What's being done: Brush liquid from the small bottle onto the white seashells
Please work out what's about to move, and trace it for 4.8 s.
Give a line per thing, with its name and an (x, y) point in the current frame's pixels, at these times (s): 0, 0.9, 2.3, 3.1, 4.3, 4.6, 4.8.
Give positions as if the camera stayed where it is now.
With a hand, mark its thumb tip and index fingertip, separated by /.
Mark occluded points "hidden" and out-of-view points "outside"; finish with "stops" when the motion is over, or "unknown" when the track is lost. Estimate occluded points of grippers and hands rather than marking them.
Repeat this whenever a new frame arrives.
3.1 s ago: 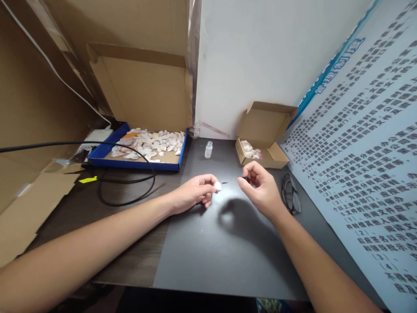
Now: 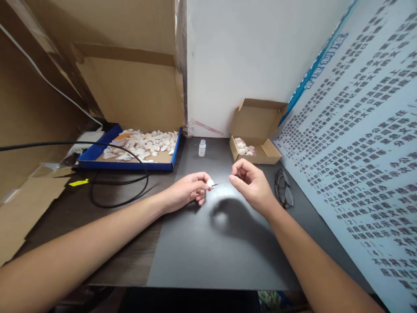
small white seashell: (210, 183) (210, 185) (212, 186) (209, 188) (211, 191) (211, 193) (210, 195)
left hand: (213, 188)/(210, 186) (211, 188)/(211, 186) (213, 189)/(211, 188) (212, 185)/(209, 188) (218, 195)/(214, 189) (215, 197)/(214, 193) (212, 198)/(215, 195)

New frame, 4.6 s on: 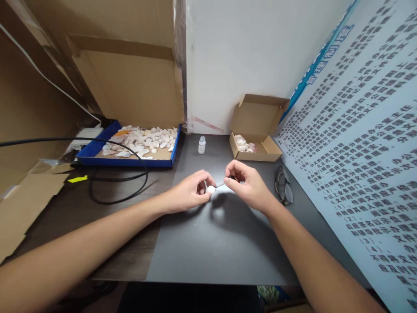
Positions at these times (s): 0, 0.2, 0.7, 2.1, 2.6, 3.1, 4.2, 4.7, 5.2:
left hand: (215, 194)/(214, 190) (211, 195)/(215, 192) (208, 198)/(213, 195) (209, 191)/(210, 189) (210, 187)/(209, 186) (210, 189)/(209, 187) (215, 190)/(210, 186) (211, 193)/(209, 187) (210, 185)/(209, 185)

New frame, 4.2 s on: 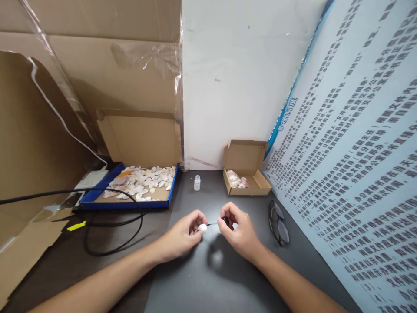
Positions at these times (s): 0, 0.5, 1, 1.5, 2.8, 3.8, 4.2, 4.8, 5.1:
left hand: (210, 233)/(206, 228) (207, 238)/(205, 231) (205, 228)/(205, 227) stops

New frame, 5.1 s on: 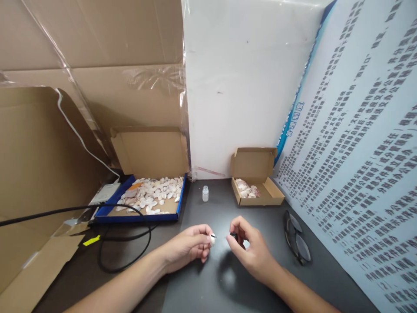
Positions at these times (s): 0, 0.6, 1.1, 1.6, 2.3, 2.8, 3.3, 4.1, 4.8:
left hand: (215, 240)/(211, 238) (215, 242)/(211, 239) (215, 244)/(212, 240) (216, 245)/(213, 244) stops

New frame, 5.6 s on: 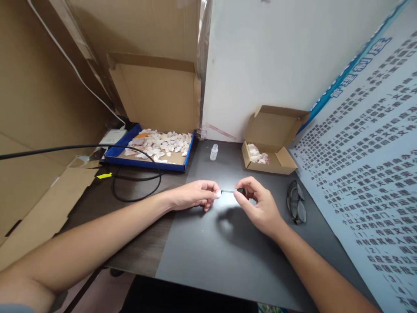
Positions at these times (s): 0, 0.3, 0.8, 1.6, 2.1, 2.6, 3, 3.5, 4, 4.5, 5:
right hand: (235, 193)/(237, 192) (233, 196)/(235, 195) (232, 200)/(235, 199) (237, 195)/(239, 194) (236, 194)/(237, 194) (238, 195)/(240, 195) (237, 196)/(238, 197) (236, 199)/(240, 194) (236, 199)/(241, 196) (237, 201)/(245, 198) (235, 201)/(245, 199)

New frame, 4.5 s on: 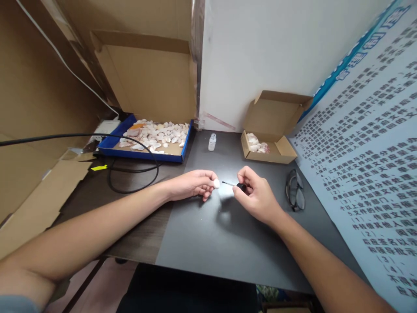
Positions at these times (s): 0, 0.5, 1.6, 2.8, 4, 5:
black bottle cap with thin brush: (235, 185) (234, 187) (229, 197) (234, 192) (234, 186) (235, 190)
right hand: (235, 190)/(244, 187) (233, 191)/(244, 188) (229, 202)/(235, 197) (231, 197)/(239, 194) (233, 190)/(241, 188) (236, 191)/(245, 189)

